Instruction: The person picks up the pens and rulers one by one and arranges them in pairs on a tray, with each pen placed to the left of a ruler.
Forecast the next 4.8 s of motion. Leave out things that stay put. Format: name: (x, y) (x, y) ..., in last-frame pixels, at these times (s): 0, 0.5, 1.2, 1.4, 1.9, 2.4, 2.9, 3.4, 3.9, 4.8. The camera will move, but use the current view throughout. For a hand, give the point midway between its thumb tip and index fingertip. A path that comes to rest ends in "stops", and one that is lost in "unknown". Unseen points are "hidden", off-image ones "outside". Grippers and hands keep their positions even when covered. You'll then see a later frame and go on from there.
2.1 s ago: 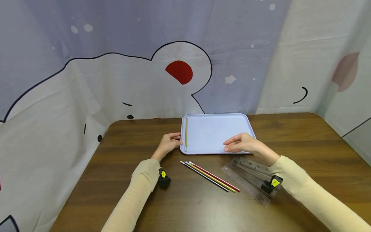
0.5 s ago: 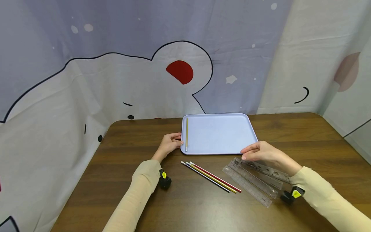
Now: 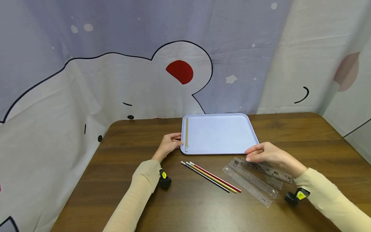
right hand: (243, 156) (245, 159) (252, 160) (254, 161) (258, 163) (261, 163) (259, 164) stops

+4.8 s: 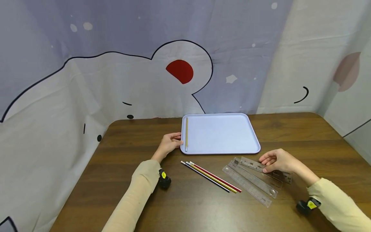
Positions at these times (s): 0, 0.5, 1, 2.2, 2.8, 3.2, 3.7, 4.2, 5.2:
clear patterned plastic ruler: (266, 169) (266, 170) (266, 170) (267, 170) (267, 170) (268, 170) (269, 171) (267, 171) (258, 167)
right hand: (258, 166) (258, 166) (257, 167) (256, 165) (257, 165) (258, 164) (259, 165) (257, 164) (251, 157)

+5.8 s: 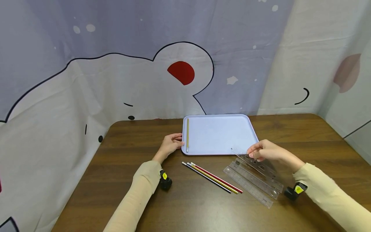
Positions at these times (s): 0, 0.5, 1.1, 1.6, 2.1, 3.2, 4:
clear patterned plastic ruler: (253, 163) (249, 160) (241, 158) (236, 155) (231, 152) (224, 146) (219, 141)
right hand: (245, 155) (241, 152) (234, 150) (229, 148) (226, 145) (220, 138) (215, 134)

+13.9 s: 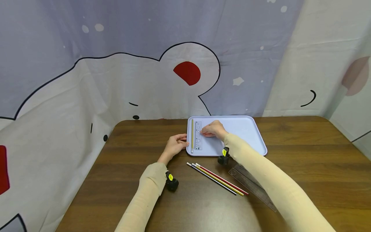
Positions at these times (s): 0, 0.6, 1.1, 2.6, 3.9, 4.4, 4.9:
right hand: (200, 130) (201, 132) (202, 134) (203, 142) (205, 152) (205, 157) (206, 162)

